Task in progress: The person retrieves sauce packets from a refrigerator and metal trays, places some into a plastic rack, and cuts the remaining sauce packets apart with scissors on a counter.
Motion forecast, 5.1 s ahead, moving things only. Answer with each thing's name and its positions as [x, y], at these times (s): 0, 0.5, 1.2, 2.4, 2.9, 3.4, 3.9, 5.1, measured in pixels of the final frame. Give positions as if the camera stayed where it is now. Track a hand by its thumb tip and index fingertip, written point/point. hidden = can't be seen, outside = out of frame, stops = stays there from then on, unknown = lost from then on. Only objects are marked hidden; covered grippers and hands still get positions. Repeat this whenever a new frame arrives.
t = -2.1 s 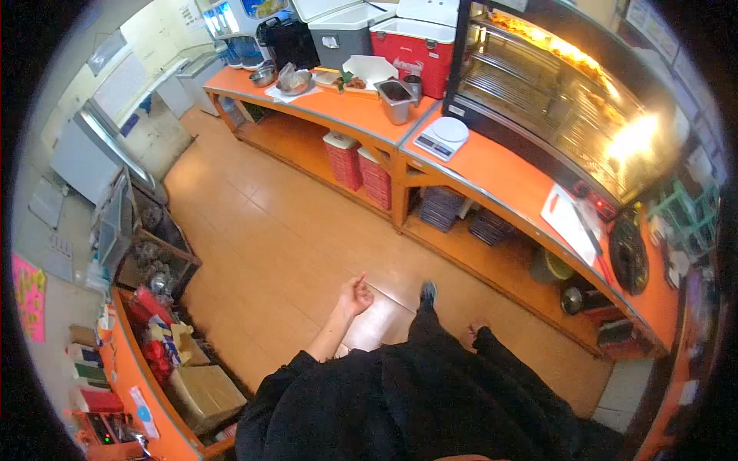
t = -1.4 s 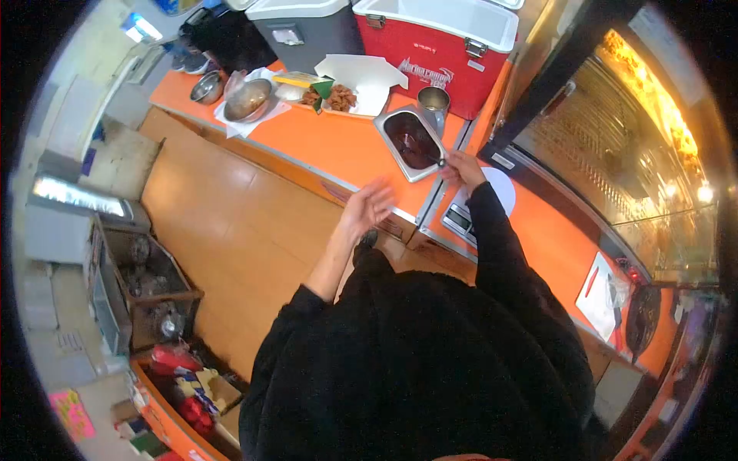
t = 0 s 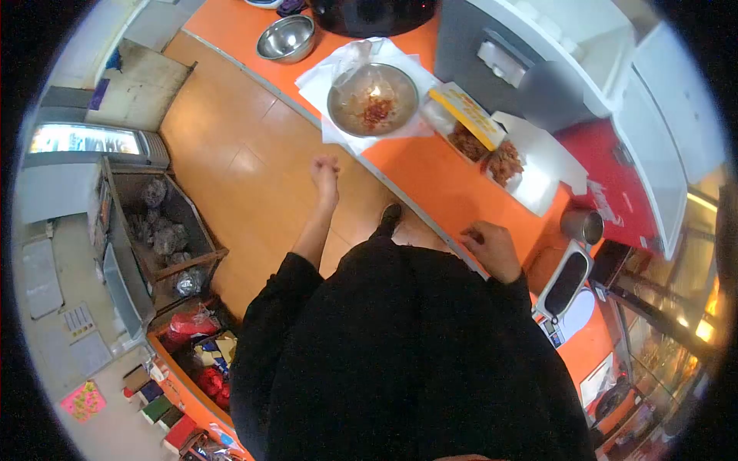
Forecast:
small empty steel bowl: [286, 38] [286, 38] [286, 38] [286, 38] [286, 38] [286, 38] [286, 38] [197, 35]
left hand: [329, 157]/[327, 159] [295, 250]/[295, 252] [296, 235]/[297, 237] [297, 223]/[299, 226] [298, 243]/[299, 244] [333, 303]/[334, 303] [325, 310]/[327, 310] [172, 151]/[175, 152]
right hand: [467, 238]/[473, 235] [385, 110]/[389, 106] [381, 112]/[381, 106] [367, 119]/[369, 117] [245, 136]/[244, 143] [320, 451]/[297, 450] [204, 419]/[181, 408] [207, 26]/[212, 30]

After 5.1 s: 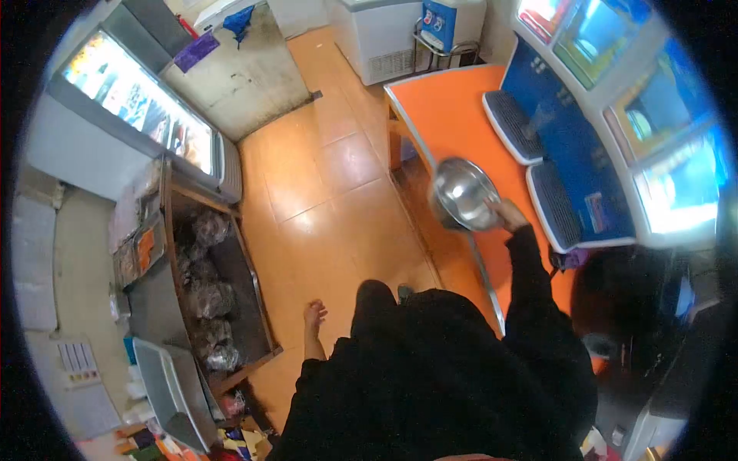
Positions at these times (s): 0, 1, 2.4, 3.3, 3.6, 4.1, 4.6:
small empty steel bowl: [465, 194] [489, 64] hidden hidden hidden hidden hidden
glass refrigerator door: [144, 104] [144, 104] [144, 104] [141, 95] [158, 72] [173, 57] [147, 64]
left hand: [318, 304]/[318, 302] [274, 115]/[273, 119] [253, 180]/[255, 182] [254, 157]/[256, 164] [256, 174]/[258, 181] [189, 139]/[184, 144] [162, 151]/[155, 158]
right hand: [488, 201]/[483, 204] [451, 52]/[447, 58] [242, 115]/[244, 113] [128, 122]/[132, 120] [171, 80]/[171, 86] [226, 33]/[214, 31] [248, 27]/[253, 20]

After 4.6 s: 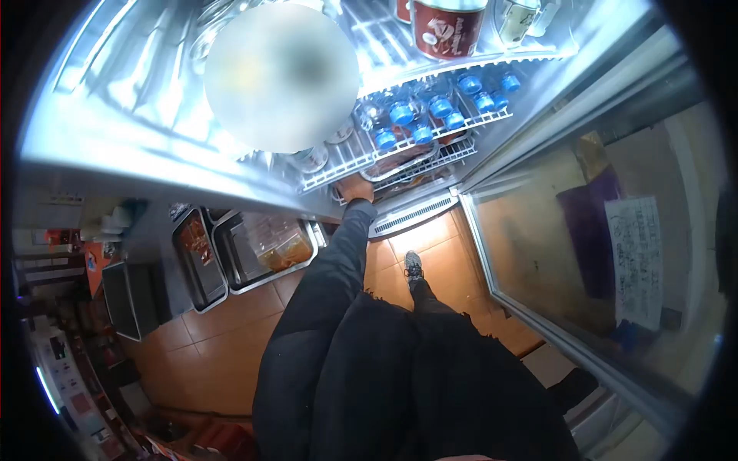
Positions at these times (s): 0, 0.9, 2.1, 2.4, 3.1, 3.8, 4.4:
strip of dark brown sauce packets: hidden hidden [303, 294] [287, 324] [260, 331] [363, 224] [357, 254]
left hand: [365, 173]/[348, 161] [349, 186]/[345, 183] [278, 292]/[291, 282] [253, 319]/[273, 303] [251, 330]/[255, 314] [338, 201]/[360, 203] [350, 233]/[357, 220]
right hand: [594, 348]/[606, 349] [536, 337]/[537, 339] [338, 187]/[341, 181] [322, 170]/[325, 165] [314, 169]/[317, 165] [347, 193]/[346, 191] [390, 274]/[381, 270]

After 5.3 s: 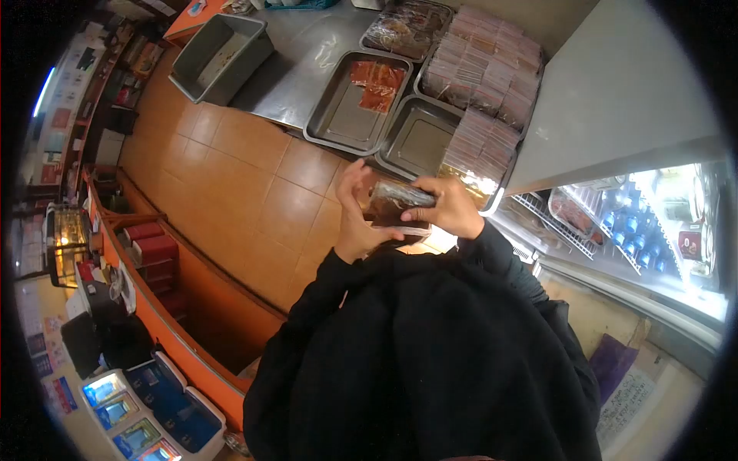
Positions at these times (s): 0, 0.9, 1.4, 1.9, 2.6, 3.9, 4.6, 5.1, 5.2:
strip of dark brown sauce packets: [399, 205] [361, 140] stops
stack of orange sauce packets: [377, 84] [377, 84] [371, 76] [373, 76] [371, 78] [360, 68] [312, 60] stops
left hand: [409, 231]/[386, 186] [312, 108]/[318, 110] [362, 76]/[359, 72] [367, 77]/[360, 77] [364, 77]/[361, 75] [344, 63]/[350, 65] [311, 59]/[302, 48] [370, 35]/[368, 29] [371, 36]/[368, 29]
right hand: [405, 213]/[410, 190] [374, 91]/[379, 87] [386, 79]/[392, 70] [378, 80]/[380, 70] [377, 79]/[380, 69] [360, 65]/[363, 58] [393, 38]/[396, 35] [380, 41]/[408, 31] [380, 41]/[407, 35]

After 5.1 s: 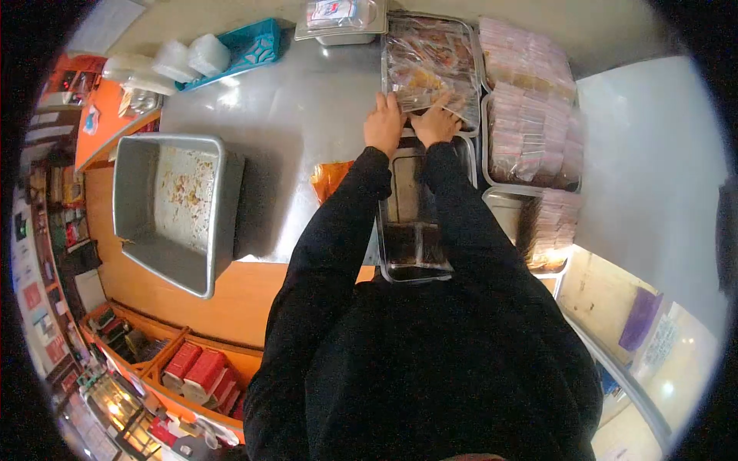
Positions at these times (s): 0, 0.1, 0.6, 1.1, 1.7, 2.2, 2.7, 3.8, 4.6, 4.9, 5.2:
bunch of red-brown sauce packets: hidden hidden [444, 119] [425, 149] [440, 160] [439, 164] [436, 188] [402, 169] [426, 188] [415, 187] [380, 184]
left hand: [400, 109]/[392, 98] [400, 109]/[391, 98] [399, 110]/[391, 95] [399, 139]/[406, 136] [429, 173]/[433, 162] [433, 182]/[432, 161] [438, 198]/[438, 173] [393, 170]/[394, 154] [425, 198]/[418, 174] [426, 203]/[417, 174] [384, 198]/[373, 175]
right hand: [413, 112]/[453, 92] [413, 111]/[447, 94] [452, 133]/[446, 127] [443, 163]/[446, 152] [440, 161]/[445, 138] [451, 146]/[450, 144] [418, 175]/[434, 155] [432, 143]/[417, 120] [437, 171]/[437, 151] [420, 168]/[437, 148] [422, 123]/[432, 119]

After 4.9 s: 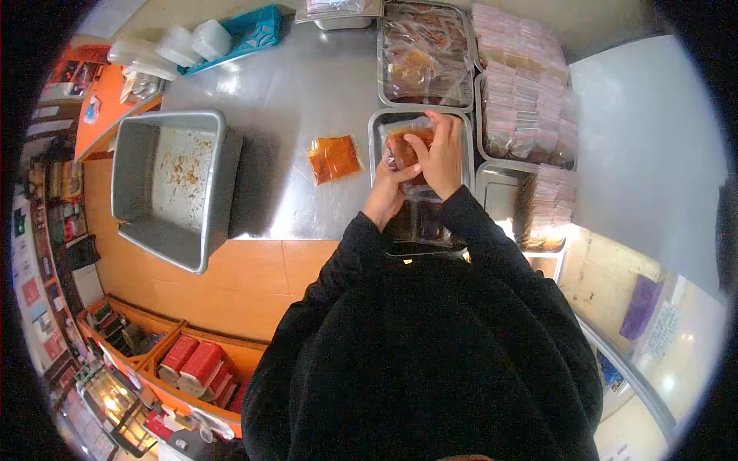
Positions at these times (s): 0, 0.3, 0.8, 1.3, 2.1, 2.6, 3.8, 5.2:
glass refrigerator door: [640, 313] [640, 313] [640, 313] [640, 313] [640, 313] [643, 303] [636, 339] [660, 295]
bunch of red-brown sauce packets: [409, 152] [374, 151] [346, 154] [376, 137] [583, 273] [569, 285] [570, 298] [329, 173]
left hand: [420, 166]/[411, 141] [378, 164]/[368, 143] [346, 162]/[340, 147] [374, 143]/[366, 125] [569, 268]/[577, 262] [567, 289]/[568, 277] [568, 294]/[572, 286] [304, 181]/[320, 174]
right hand: [414, 133]/[430, 115] [417, 97]/[426, 95] [409, 87]/[432, 91] [448, 94]/[450, 95] [592, 278]/[595, 280] [643, 393]/[635, 405] [619, 421]/[627, 402] [415, 98]/[420, 91]

